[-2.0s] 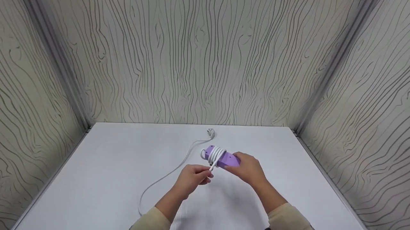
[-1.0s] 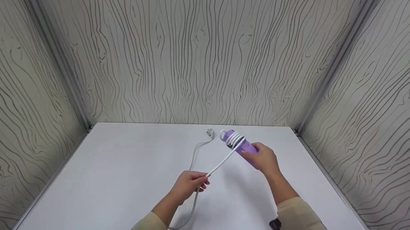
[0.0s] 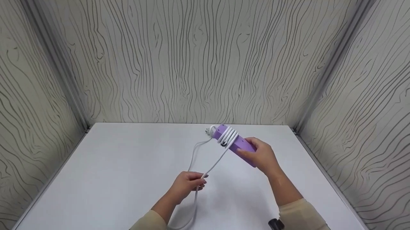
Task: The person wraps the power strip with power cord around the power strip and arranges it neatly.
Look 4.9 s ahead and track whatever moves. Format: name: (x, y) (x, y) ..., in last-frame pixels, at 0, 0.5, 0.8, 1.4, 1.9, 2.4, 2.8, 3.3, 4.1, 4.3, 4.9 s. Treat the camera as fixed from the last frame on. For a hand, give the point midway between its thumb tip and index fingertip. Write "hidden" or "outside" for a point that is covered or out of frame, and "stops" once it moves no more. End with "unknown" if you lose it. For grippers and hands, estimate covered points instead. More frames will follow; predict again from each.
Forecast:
purple power strip with white cord: (235, 142) (223, 150) (220, 158) (216, 177) (214, 189) (217, 199) (221, 202) (219, 200) (217, 173) (218, 168) (227, 156)
left hand: (211, 183) (213, 184) (212, 184) (203, 184) (206, 182) (207, 180) (207, 178) (206, 170) (212, 170) (213, 173) (218, 181)
right hand: (245, 151) (233, 158) (230, 165) (227, 181) (225, 193) (228, 201) (232, 204) (228, 203) (227, 182) (229, 176) (238, 167)

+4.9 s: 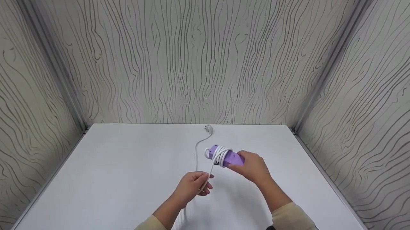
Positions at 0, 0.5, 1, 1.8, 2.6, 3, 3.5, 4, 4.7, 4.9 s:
purple power strip with white cord: (226, 157) (226, 156) (228, 153) (223, 150) (217, 154) (215, 155) (212, 169) (212, 188) (216, 207) (218, 206)
left hand: (217, 181) (221, 187) (224, 191) (222, 193) (211, 182) (210, 181) (214, 185) unknown
right hand: (237, 167) (237, 165) (236, 160) (233, 159) (228, 162) (225, 163) (222, 174) (222, 190) (227, 209) (228, 208)

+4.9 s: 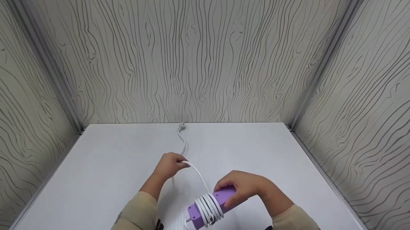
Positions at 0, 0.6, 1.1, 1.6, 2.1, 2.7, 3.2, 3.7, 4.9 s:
purple power strip with white cord: (215, 204) (214, 184) (214, 171) (217, 161) (216, 159) (223, 152) (223, 149) (218, 154) (212, 183)
left hand: (195, 170) (194, 162) (203, 165) (212, 179) (219, 187) (216, 181) (216, 188) (215, 191) unknown
right hand: (224, 206) (225, 190) (224, 178) (228, 170) (226, 167) (234, 162) (234, 158) (228, 163) (222, 187)

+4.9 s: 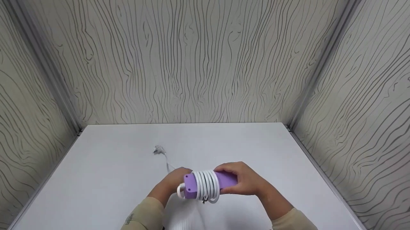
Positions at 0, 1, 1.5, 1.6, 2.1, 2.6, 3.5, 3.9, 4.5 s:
purple power strip with white cord: (211, 183) (204, 197) (201, 195) (201, 195) (198, 198) (205, 188) (212, 165) (213, 156) (218, 147)
right hand: (221, 187) (214, 201) (212, 200) (212, 200) (209, 202) (217, 195) (224, 172) (227, 166) (232, 158)

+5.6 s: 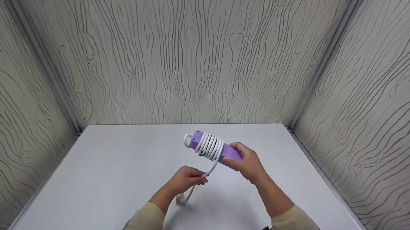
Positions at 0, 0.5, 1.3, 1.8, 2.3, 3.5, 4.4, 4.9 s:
purple power strip with white cord: (216, 149) (214, 154) (205, 184) (205, 184) (207, 174) (212, 156) (209, 158) (207, 164)
left hand: (212, 184) (205, 185) (205, 171) (206, 166) (210, 162) (217, 174) (213, 178) (206, 181)
right hand: (230, 158) (228, 162) (220, 187) (219, 188) (219, 180) (226, 165) (222, 167) (220, 173)

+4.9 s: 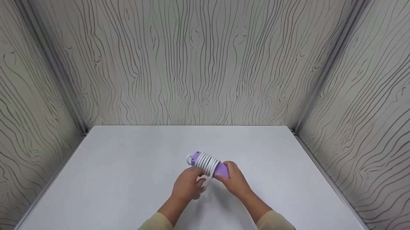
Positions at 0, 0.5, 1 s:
purple power strip with white cord: (210, 165) (210, 172) (210, 176)
left hand: (209, 182) (197, 181) (195, 183)
right hand: (224, 174) (224, 181) (224, 184)

